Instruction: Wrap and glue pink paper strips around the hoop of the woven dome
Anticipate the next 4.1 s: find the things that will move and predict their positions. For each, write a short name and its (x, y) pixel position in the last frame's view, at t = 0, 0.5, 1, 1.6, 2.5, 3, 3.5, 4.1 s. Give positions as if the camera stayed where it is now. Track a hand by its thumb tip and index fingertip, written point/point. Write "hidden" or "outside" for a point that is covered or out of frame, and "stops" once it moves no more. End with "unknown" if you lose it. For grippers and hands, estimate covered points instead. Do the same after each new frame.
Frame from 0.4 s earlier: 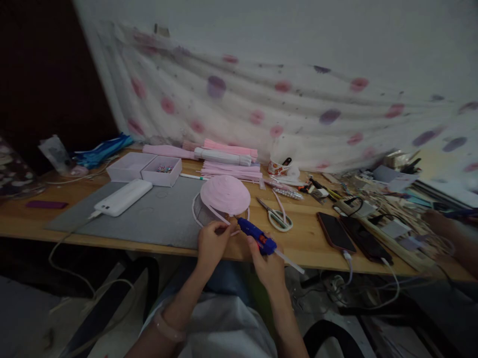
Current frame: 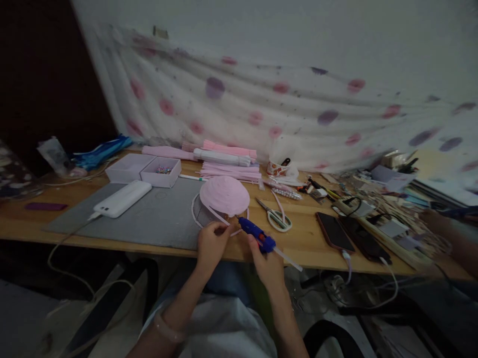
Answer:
blue hot glue gun: (258, 236) (295, 225) (297, 229) stops
thin pink paper strip: (219, 217) (219, 216) (221, 216) (220, 217) (232, 226) stops
right hand: (250, 236)/(250, 244) (286, 226)/(295, 233) (235, 224)/(230, 222) (233, 225)/(228, 227) (239, 218)/(235, 220) stops

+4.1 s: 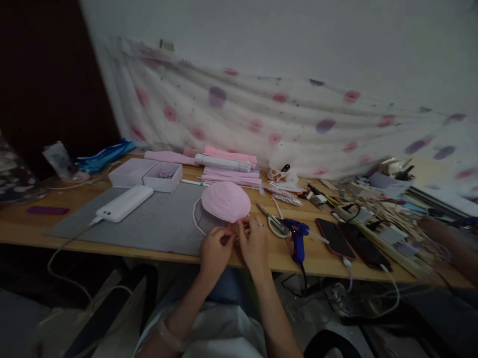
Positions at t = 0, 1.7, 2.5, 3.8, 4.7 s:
left hand: (232, 235)/(234, 237) (232, 235)/(233, 237) (233, 237)/(234, 239) (216, 215)/(215, 221) (213, 208)/(211, 216)
right hand: (240, 220)/(238, 223) (242, 218)/(240, 224) (239, 220)/(247, 230) (237, 219)/(241, 227) (235, 217)/(238, 229)

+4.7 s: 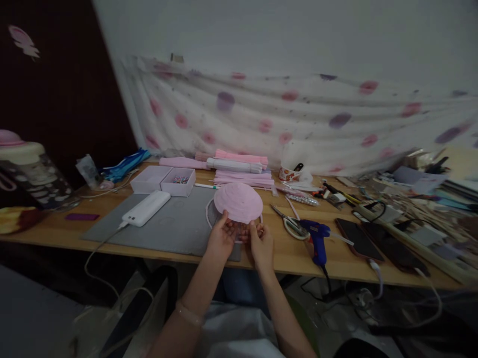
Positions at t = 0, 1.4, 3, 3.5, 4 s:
pink woven dome with hoop: (237, 207) (240, 211) (244, 213) stops
left hand: (228, 211)/(227, 219) (207, 218)/(208, 214) (214, 205)/(215, 206) unknown
right hand: (251, 220)/(254, 231) (260, 221)/(263, 236) (269, 222)/(275, 236) (265, 234)/(262, 238) (265, 232)/(262, 239)

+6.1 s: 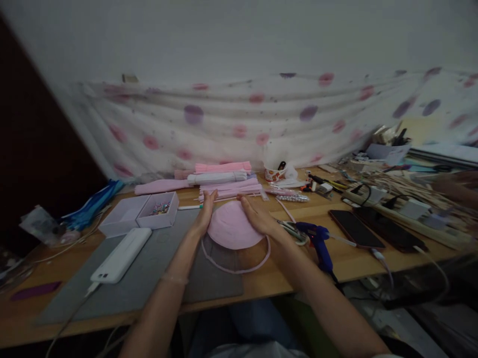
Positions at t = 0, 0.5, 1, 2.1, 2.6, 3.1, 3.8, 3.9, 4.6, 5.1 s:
left hand: (203, 190)/(220, 189) (200, 189)/(217, 188) (208, 192)/(225, 193) (211, 204)/(224, 204) (217, 202)/(230, 203) (218, 207)/(223, 207) (352, 333)/(339, 261) (342, 324)/(334, 260) (311, 275)/(313, 285) (304, 275)/(307, 284)
right hand: (241, 197)/(233, 196) (239, 197)/(232, 202) (240, 197)/(231, 203) (262, 211)/(251, 202) (260, 210)/(250, 202) (286, 201)/(263, 201) (371, 220)/(305, 190) (366, 232)/(310, 197) (309, 229)/(310, 211) (303, 235)/(302, 215)

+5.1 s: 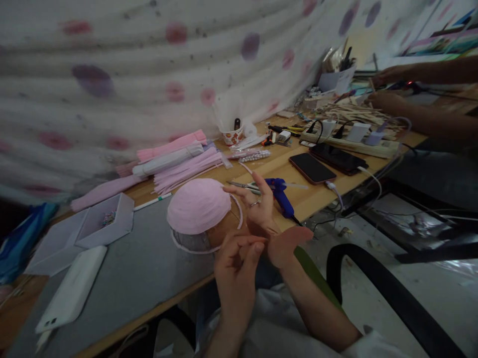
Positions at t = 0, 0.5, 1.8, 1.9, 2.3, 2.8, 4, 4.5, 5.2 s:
left hand: (259, 240)/(264, 246) (259, 251)/(262, 244) (251, 254)/(258, 250) (263, 256)/(269, 246) (249, 251)/(256, 242) (251, 252)/(259, 245) (200, 267)/(204, 255) (194, 261)/(180, 266) (190, 261)/(169, 272)
right hand: (252, 199)/(252, 177) (282, 215)/(247, 177) (268, 202)/(243, 177) (265, 205)/(245, 178) (266, 205)/(235, 182) (274, 203)/(223, 186) (219, 206)/(185, 202) (195, 212)/(165, 208) (199, 211)/(172, 203)

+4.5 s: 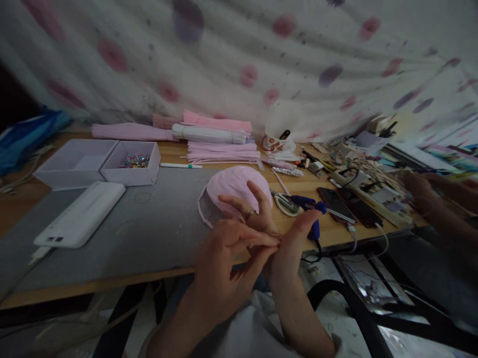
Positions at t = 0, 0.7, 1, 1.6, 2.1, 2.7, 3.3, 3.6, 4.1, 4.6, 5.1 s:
left hand: (272, 245)/(269, 245) (263, 243)/(261, 246) (264, 246)/(253, 255) (197, 210)/(198, 206) (177, 193)/(173, 190) (202, 200)/(200, 197) (197, 213)/(199, 211) (169, 200)/(165, 197) (218, 222)/(224, 222) (226, 233)/(240, 220) (175, 201)/(183, 195)
right hand: (314, 202)/(247, 182) (302, 202)/(250, 180) (308, 206)/(247, 181) (334, 203)/(313, 224) (300, 220)/(290, 215) (238, 222)/(241, 202) (290, 192)/(279, 209) (319, 217)/(312, 222) (245, 224)/(233, 226) (258, 213)/(248, 223) (294, 213)/(289, 215)

